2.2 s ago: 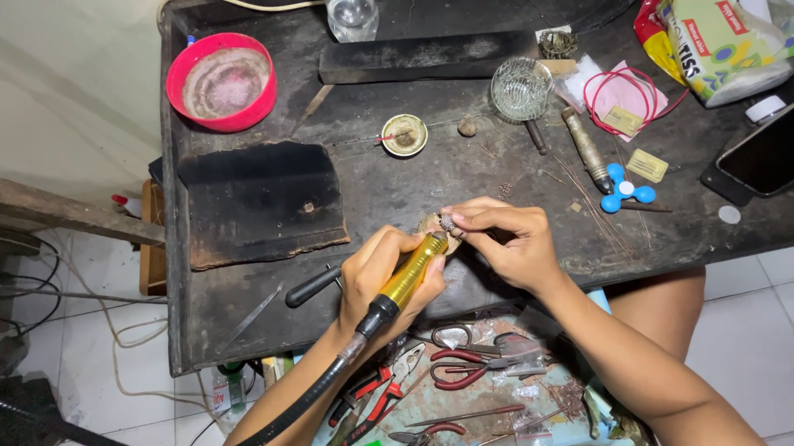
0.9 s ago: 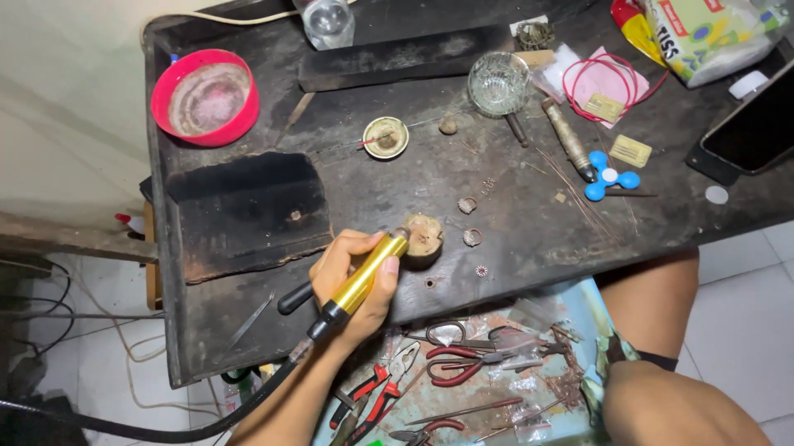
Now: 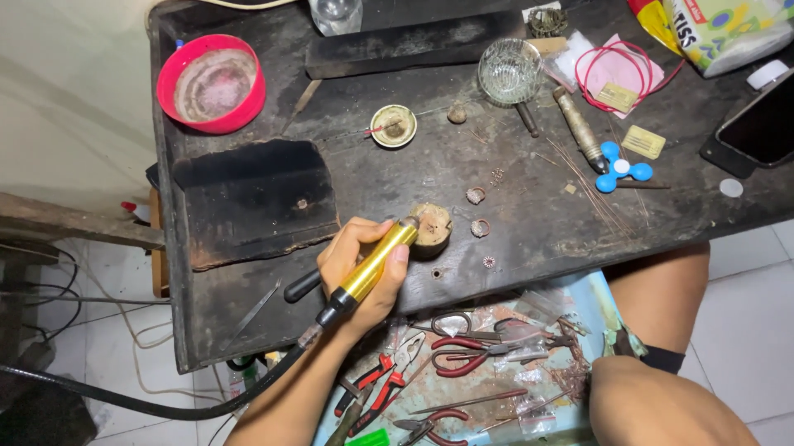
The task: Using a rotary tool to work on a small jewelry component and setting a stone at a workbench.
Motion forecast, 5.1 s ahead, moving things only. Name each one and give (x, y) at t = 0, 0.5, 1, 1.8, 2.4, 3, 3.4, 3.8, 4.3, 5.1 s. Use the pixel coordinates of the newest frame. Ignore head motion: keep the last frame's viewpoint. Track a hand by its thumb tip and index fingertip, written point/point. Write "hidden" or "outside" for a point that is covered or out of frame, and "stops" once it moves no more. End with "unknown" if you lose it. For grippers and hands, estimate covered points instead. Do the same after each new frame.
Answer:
small stone-studded jewelry piece: hidden (457, 177) (434, 204) stops

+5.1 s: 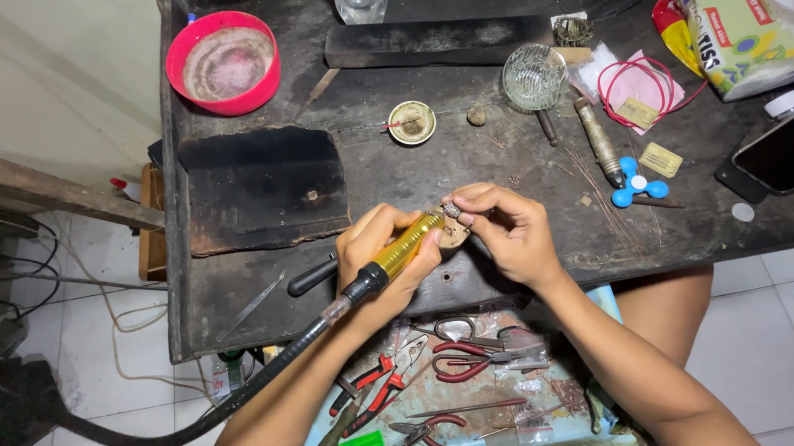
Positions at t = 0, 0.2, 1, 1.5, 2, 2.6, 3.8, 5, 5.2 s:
gold rotary tool handpiece with black flexible shaft: (402, 250) (401, 250) (394, 255) (402, 255) (403, 255) (418, 258) (400, 253) (394, 248) (396, 247)
right hand: (457, 214)/(460, 213) (457, 214)/(457, 207) (460, 206)/(449, 190) (453, 206)/(443, 189) (454, 207)/(448, 189) (453, 210)/(448, 198) (449, 207)/(443, 195) (455, 211)/(449, 197) (456, 211)/(449, 197)

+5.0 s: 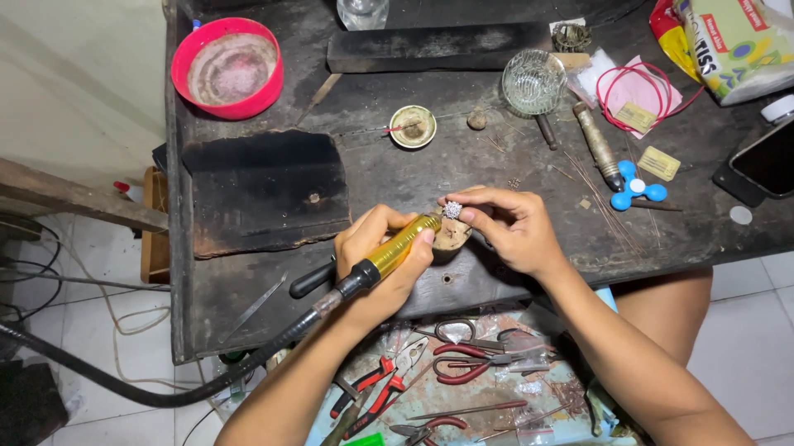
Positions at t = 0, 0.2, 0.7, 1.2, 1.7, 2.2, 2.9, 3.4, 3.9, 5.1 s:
gold rotary tool handpiece with black flexible shaft: (396, 249) (398, 249) (420, 259) (397, 252) (403, 252) (394, 252) (404, 254) (398, 260) stops
small stone-studded jewelry piece: (452, 209) (452, 209) (453, 210) (451, 212) (453, 213) (452, 214) (453, 214) (454, 212) (474, 211) (453, 211)
left hand: (428, 232)/(408, 231) (430, 232)/(408, 231) (446, 240)/(427, 232) (429, 233)/(410, 229) (437, 238)/(413, 231) (430, 235)/(410, 232) (438, 239)/(415, 231) (434, 242)/(415, 233) stops
right hand: (456, 213)/(449, 199) (457, 213)/(450, 200) (457, 215)/(450, 203) (457, 213)/(448, 203) (457, 214)/(450, 205) (459, 213)/(449, 203) (457, 214)/(450, 206) (464, 210)/(456, 200) (477, 212)/(472, 204) (453, 217)/(447, 201)

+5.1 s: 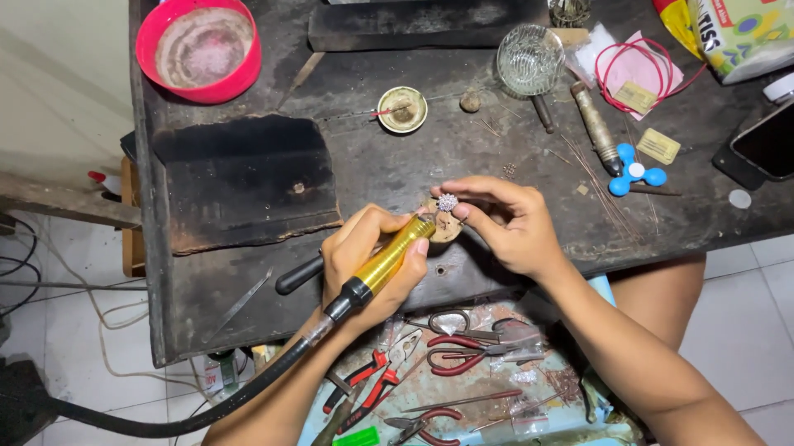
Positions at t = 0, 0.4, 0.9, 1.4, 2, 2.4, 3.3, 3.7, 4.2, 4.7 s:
gold rotary tool handpiece with black flexible shaft: (387, 258) (388, 257) (389, 256) (395, 255) (408, 256) (378, 245) (401, 255) (400, 265) (404, 264) (418, 271)
left hand: (423, 240)/(403, 230) (424, 240)/(405, 231) (425, 240)/(402, 233) (433, 239)/(408, 231) (441, 236)/(417, 229) (415, 224)/(400, 220) (438, 236)/(414, 227) (434, 247)/(413, 238) (438, 248)/(415, 236) (447, 247)/(427, 240)

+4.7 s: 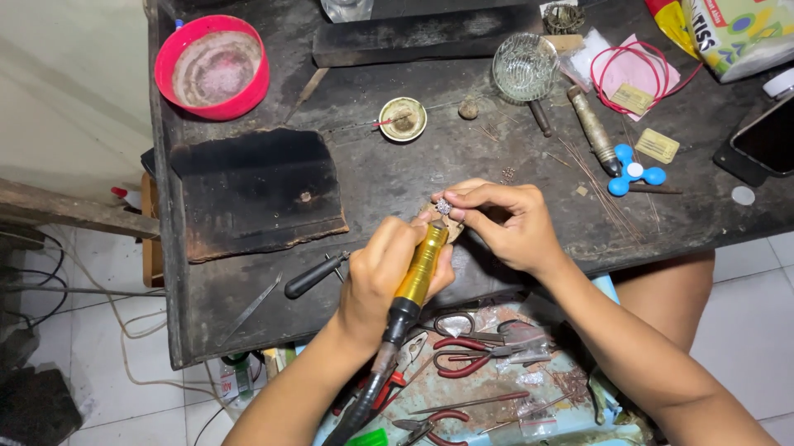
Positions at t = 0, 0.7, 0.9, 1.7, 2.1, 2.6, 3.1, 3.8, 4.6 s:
gold rotary tool handpiece with black flexible shaft: (418, 270) (413, 272) (412, 269) (419, 266) (397, 262) (397, 261) (400, 259) stops
left hand: (445, 247)/(426, 240) (442, 252)/(426, 243) (440, 252)/(424, 242) (446, 243)/(427, 238) (431, 246)/(412, 236) (430, 243)/(409, 233) (433, 244)/(412, 234) stops
right hand: (447, 211)/(447, 204) (451, 213)/(452, 205) (450, 212)/(452, 206) (451, 214)/(453, 212) (448, 213)/(448, 191) (449, 205)/(448, 184) (451, 212)/(452, 193) (449, 213)/(455, 212) (450, 212)/(460, 215)

